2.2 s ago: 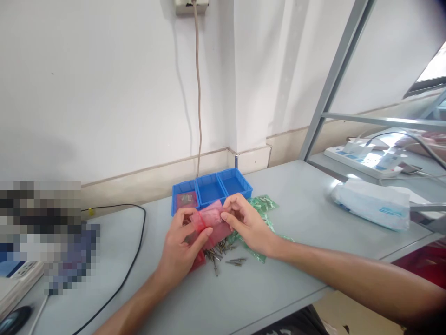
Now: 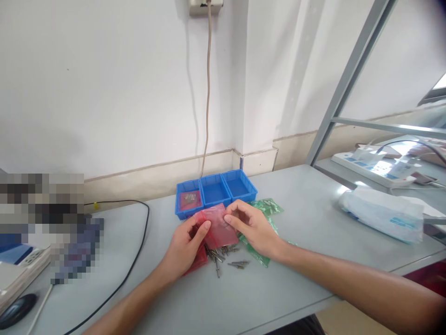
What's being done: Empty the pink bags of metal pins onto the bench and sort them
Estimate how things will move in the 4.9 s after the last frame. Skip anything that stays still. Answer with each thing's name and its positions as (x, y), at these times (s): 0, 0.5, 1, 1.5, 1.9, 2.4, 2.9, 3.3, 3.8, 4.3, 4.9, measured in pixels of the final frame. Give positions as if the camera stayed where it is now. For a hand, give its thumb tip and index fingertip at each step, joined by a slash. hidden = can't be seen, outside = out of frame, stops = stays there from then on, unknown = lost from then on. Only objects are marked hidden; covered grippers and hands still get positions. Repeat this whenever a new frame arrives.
pink plastic bag of small parts: (218, 228) (218, 230) (221, 228) (222, 229) (221, 230) (219, 228) (220, 223) (218, 210) (220, 208) (220, 215) (213, 223)
left hand: (210, 222)/(215, 220) (212, 222)/(216, 223) (210, 222)/(212, 228) (210, 221)/(210, 229) (209, 221)/(210, 229) (201, 221)/(208, 210) (203, 221)/(209, 220) (202, 219)/(206, 223) (206, 230)/(216, 225) (209, 233)/(219, 231) (200, 227)/(209, 212)
right hand: (226, 214)/(229, 219) (224, 218)/(232, 223) (227, 210)/(234, 219) (226, 211)/(233, 218) (225, 216)/(233, 218) (228, 212)/(225, 215) (225, 217)/(222, 216) (226, 209)/(233, 217) (230, 204)/(234, 210) (227, 208)/(230, 214) (228, 208)/(231, 220)

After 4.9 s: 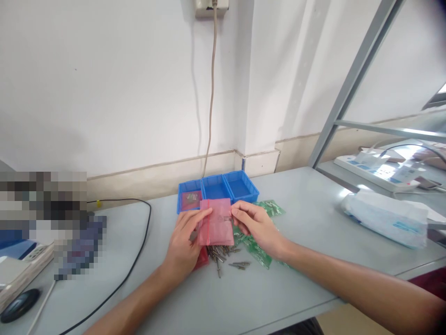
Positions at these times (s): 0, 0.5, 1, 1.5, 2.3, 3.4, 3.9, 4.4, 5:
pink plastic bag of small parts: (216, 222) (207, 211) (214, 211) (186, 194) (192, 197) stops
pink plastic bag of small parts: hidden (205, 238) (205, 238) (205, 238) (205, 238) (199, 228) (225, 224) (219, 221) (218, 221)
left hand: (202, 227)/(211, 212) (203, 218)/(203, 224) (204, 220)/(194, 197) (181, 202)/(186, 197) (187, 204)/(192, 204) (191, 206)/(199, 205) (216, 236)/(216, 222) (213, 223)/(214, 230) (209, 219)/(203, 210)
right hand: (231, 208)/(233, 221) (228, 218)/(217, 221) (229, 214)/(220, 214) (229, 215)/(222, 210) (227, 219)/(223, 224) (221, 252)/(207, 228) (235, 220)/(226, 208) (234, 218)/(230, 194) (227, 227)/(231, 232)

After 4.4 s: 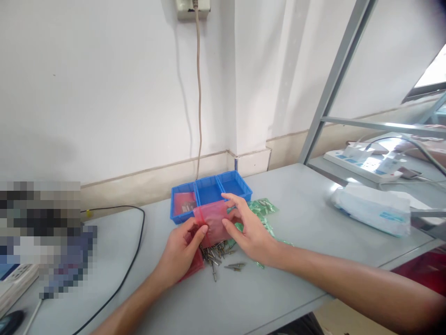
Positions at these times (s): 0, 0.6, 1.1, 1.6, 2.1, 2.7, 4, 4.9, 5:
pink plastic bag of small parts: (212, 223) (211, 224) (212, 228) (206, 227) (206, 230) (214, 227) (205, 222) (204, 227) (203, 227)
left hand: (206, 226)/(208, 233) (202, 223)/(196, 213) (204, 226)/(205, 224) (201, 229)/(208, 220) (205, 228)/(209, 221) (208, 231)/(211, 228) (197, 229)/(207, 222) (194, 219)/(193, 236) (193, 219)/(194, 234)
right hand: (226, 220)/(222, 196) (220, 230)/(224, 234) (219, 235)/(214, 235) (220, 231)/(206, 221) (221, 232)/(216, 215) (226, 215)/(223, 207) (219, 226)/(216, 220) (223, 231)/(210, 233) (223, 231)/(212, 233)

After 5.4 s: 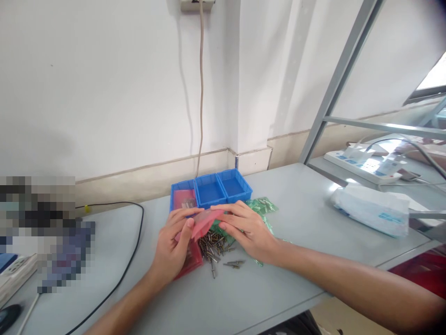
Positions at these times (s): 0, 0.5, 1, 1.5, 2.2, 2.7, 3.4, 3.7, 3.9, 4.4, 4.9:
pink plastic bag of small parts: (206, 222) (212, 209) (203, 222) (211, 225) (215, 212) (215, 218) (210, 215) (212, 219) (212, 221) (208, 217) (211, 216)
left hand: (191, 221)/(203, 221) (196, 228)/(206, 217) (197, 224)/(201, 219) (191, 223)/(198, 213) (199, 224)/(201, 225) (203, 233)/(208, 233) (196, 225)/(206, 215) (196, 223)/(204, 213) (194, 223)/(204, 214) (197, 220)/(200, 220) (199, 222)/(196, 206)
right hand: (224, 223)/(211, 221) (231, 213)/(221, 214) (224, 217)/(222, 220) (226, 216)/(219, 220) (223, 211)/(227, 216) (225, 206)/(231, 209) (228, 205)/(226, 212) (223, 208)/(226, 215) (222, 211)/(225, 217) (223, 213)/(222, 215) (222, 212)/(228, 218)

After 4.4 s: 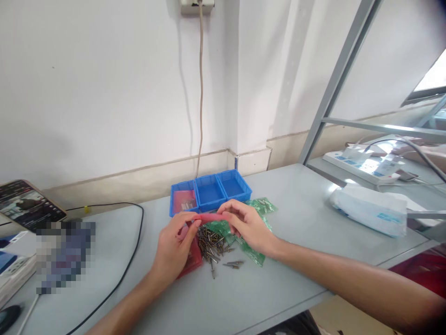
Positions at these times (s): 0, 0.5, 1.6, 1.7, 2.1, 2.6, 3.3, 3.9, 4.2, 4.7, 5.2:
pink plastic bag of small parts: (208, 218) (211, 216) (206, 221) (207, 221) (188, 200) (184, 198) stops
left hand: (197, 220)/(199, 221) (198, 222)/(195, 206) (194, 221)/(188, 207) (197, 225)/(200, 219) (186, 212)/(187, 198) (180, 208)/(183, 199) (182, 208)/(183, 200) (182, 209)/(183, 205) (181, 208)/(183, 203) (184, 210)/(187, 205) (187, 210)/(189, 206)
right hand: (223, 213)/(221, 215) (221, 212)/(227, 218) (221, 212)/(222, 221) (220, 211)/(222, 219) (221, 211)/(219, 212) (222, 212)/(219, 213) (221, 214)/(218, 216) (221, 215)/(218, 218) (220, 219)/(217, 221) (220, 222)/(216, 223) (214, 247)/(208, 249)

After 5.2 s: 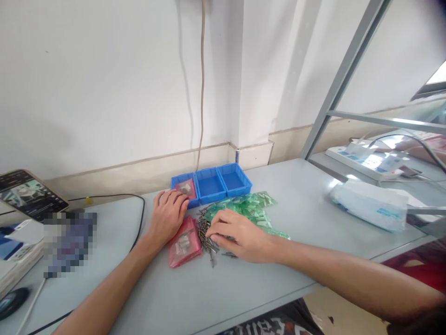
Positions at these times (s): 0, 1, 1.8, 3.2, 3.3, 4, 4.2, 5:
pink plastic bag of small parts: (184, 244) (184, 244) (185, 244) (210, 216) (210, 216) (209, 216) (210, 216) (214, 222)
left hand: (187, 203)/(189, 199) (187, 203)/(189, 199) (189, 203)/(191, 199) (205, 223)/(206, 222) (205, 222)/(205, 222) (205, 219)/(204, 226) (206, 221)/(204, 231) (209, 225)/(212, 225)
right hand: (214, 239)/(207, 240) (210, 272)/(194, 253) (210, 262)/(193, 249) (228, 199)/(213, 208) (229, 199)/(214, 207) (217, 215)/(220, 205) (215, 219)/(216, 201) (214, 224)/(210, 221)

